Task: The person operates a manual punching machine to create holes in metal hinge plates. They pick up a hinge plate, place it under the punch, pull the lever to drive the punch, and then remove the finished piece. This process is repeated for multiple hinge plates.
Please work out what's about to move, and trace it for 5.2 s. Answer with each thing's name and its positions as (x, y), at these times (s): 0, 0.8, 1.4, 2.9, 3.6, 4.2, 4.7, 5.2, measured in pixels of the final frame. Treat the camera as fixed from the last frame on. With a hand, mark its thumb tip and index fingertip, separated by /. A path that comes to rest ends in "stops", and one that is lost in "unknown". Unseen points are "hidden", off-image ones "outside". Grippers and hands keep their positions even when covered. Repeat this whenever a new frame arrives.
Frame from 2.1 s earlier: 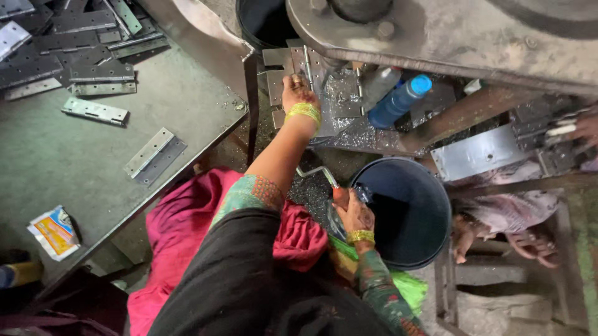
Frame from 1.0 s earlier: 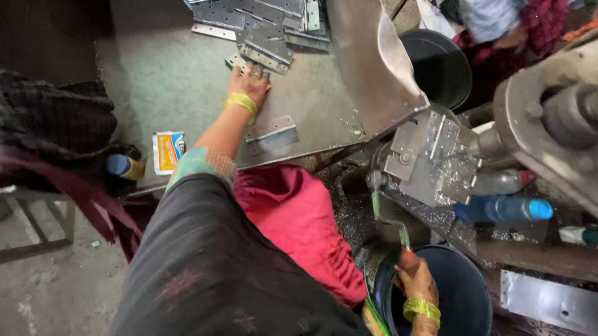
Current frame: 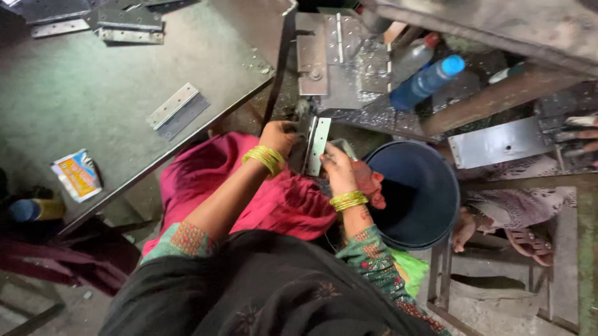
bent metal lever with red grip: (351, 156) (350, 149) (343, 154) (350, 144) (350, 146) stops
steel hinge: (313, 146) (336, 74) (340, 61) hidden (341, 74) (340, 62) (340, 62) (342, 50)
left hand: (301, 132)/(307, 126) (333, 103)/(330, 94) (334, 91)/(328, 82) (349, 105)/(359, 93) (337, 94)/(335, 89) (339, 85)/(335, 82) (338, 93)/(331, 97) (337, 75)/(336, 61)
right hand: (319, 152)/(318, 137) (348, 181)/(364, 165) (347, 178)/(366, 165) (353, 173)/(367, 156) (351, 178)/(366, 169) (349, 179)/(367, 165) (348, 177)/(370, 161) (349, 183)/(364, 174)

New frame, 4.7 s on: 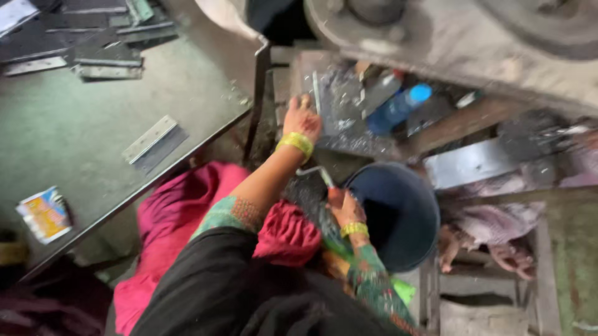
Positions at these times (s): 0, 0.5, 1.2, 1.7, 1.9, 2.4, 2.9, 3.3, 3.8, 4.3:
steel hinge: (316, 91) (317, 80) (315, 68) (315, 68) (315, 68) (315, 68) (315, 68) (315, 68) hidden hidden
steel hinge: (155, 145) (155, 145) (159, 134) (167, 133) (170, 133) (285, 112) (319, 110) (319, 104) (316, 90) (317, 80)
left hand: (316, 119)/(310, 123) (314, 103)/(313, 90) (153, 133)/(150, 126) (166, 137)/(154, 127) (173, 141)/(158, 127) (274, 112)/(271, 89) (319, 136)/(314, 118) (315, 121)/(310, 116) (317, 112)/(312, 103) (316, 102)/(313, 95)
right hand: (331, 200)/(351, 183) (331, 206)/(346, 196) (335, 204)/(352, 190) (335, 199)/(350, 186) (335, 198)/(349, 185) (332, 202)/(348, 190) (336, 204)/(349, 195) (330, 206)/(348, 189) (332, 209)/(348, 197) (335, 206)/(349, 197)

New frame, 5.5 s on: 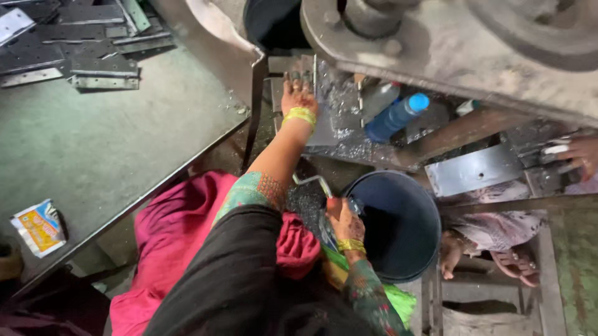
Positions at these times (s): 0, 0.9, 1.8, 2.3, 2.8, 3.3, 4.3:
bent metal lever with red grip: (323, 185) (331, 175) (327, 182) (330, 177) (327, 180) (323, 185) (338, 168)
steel hinge: (313, 77) hidden (318, 119) (313, 100) (314, 103) (315, 91) (312, 78)
left hand: (310, 93)/(307, 78) (326, 125)/(322, 118) (313, 132)/(309, 118) (311, 121)/(306, 116) (314, 125)/(305, 126) (308, 111)/(304, 103) (193, 108)/(188, 97)
right hand: (332, 211)/(348, 191) (337, 202)/(347, 183) (327, 214)/(344, 198) (330, 213)/(345, 201) (329, 210)/(345, 196) (328, 208)/(344, 197) (362, 198)/(374, 187)

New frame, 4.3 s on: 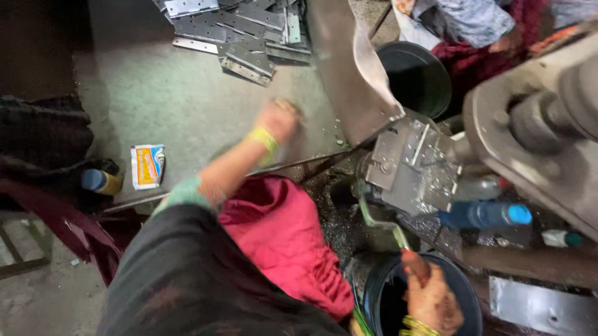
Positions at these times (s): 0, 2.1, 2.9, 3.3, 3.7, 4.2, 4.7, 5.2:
bent metal lever with red grip: (399, 235) (412, 245) (401, 231) (401, 231) (402, 233) (384, 233) (379, 230) (373, 234)
steel hinge: hidden (285, 91) (272, 107) (358, 207) (392, 186) (393, 173) (398, 159) (404, 145)
left hand: (293, 119)/(294, 107) (266, 96)/(256, 92) (271, 121)/(271, 107) (356, 211)/(354, 197) (378, 200)/(389, 192) (380, 194)/(380, 186) (388, 181)/(379, 174) (395, 165)/(389, 155)
right hand: (407, 275)/(423, 269) (424, 274)/(435, 269) (421, 255)/(444, 248) (347, 224)/(344, 215) (405, 245)/(428, 233) (375, 270)/(389, 261) (362, 268)/(380, 259) (363, 268)/(379, 263)

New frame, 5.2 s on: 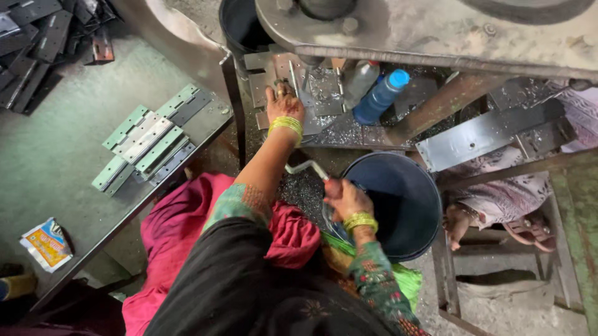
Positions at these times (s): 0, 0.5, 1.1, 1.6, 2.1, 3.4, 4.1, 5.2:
steel hinge: (292, 78) (288, 77) (290, 122) (283, 114) (298, 116) (295, 91) (294, 89) (295, 81)
left hand: (293, 100)/(286, 96) (285, 91)/(281, 78) (279, 140)/(283, 124) (288, 124)/(278, 115) (297, 125)/(290, 113) (298, 120)/(291, 117) (295, 115)/(288, 106) (297, 103)/(288, 90)
right hand: (326, 202)/(339, 190) (322, 205)/(338, 187) (324, 175)/(325, 177) (320, 174)/(327, 178) (328, 192)/(341, 178) (327, 201)/(342, 185) stops

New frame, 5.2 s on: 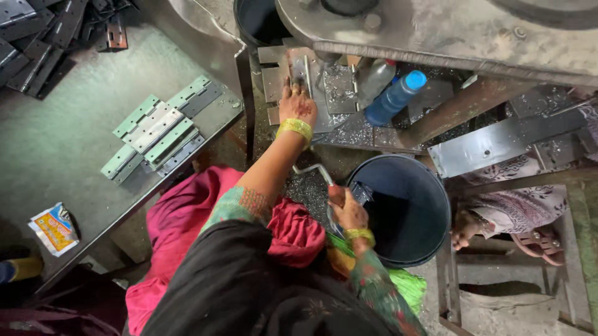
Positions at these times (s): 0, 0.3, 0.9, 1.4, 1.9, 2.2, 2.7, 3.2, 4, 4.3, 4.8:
bent metal lever with red grip: (324, 174) (329, 166) (333, 162) (333, 163) (326, 165) (326, 166) (323, 169) (329, 163) (324, 174) stops
steel hinge: (306, 77) (304, 72) (301, 64) (301, 64) (301, 64) (301, 64) (301, 64) (301, 64) hidden hidden hidden
copper-tinted steel hinge: (154, 128) (154, 128) (154, 128) (154, 125) (249, 117) (288, 101) (276, 64) (309, 107) (306, 91) (306, 78) (303, 72)
left hand: (307, 99)/(299, 86) (301, 93)/(299, 76) (260, 110)/(260, 104) (182, 141)/(165, 123) (233, 129)/(232, 112) (285, 101)/(281, 82) (284, 104)/(293, 81) (310, 126)/(307, 111) (311, 107)/(304, 97) (306, 100)/(302, 89) (299, 89)/(296, 77)

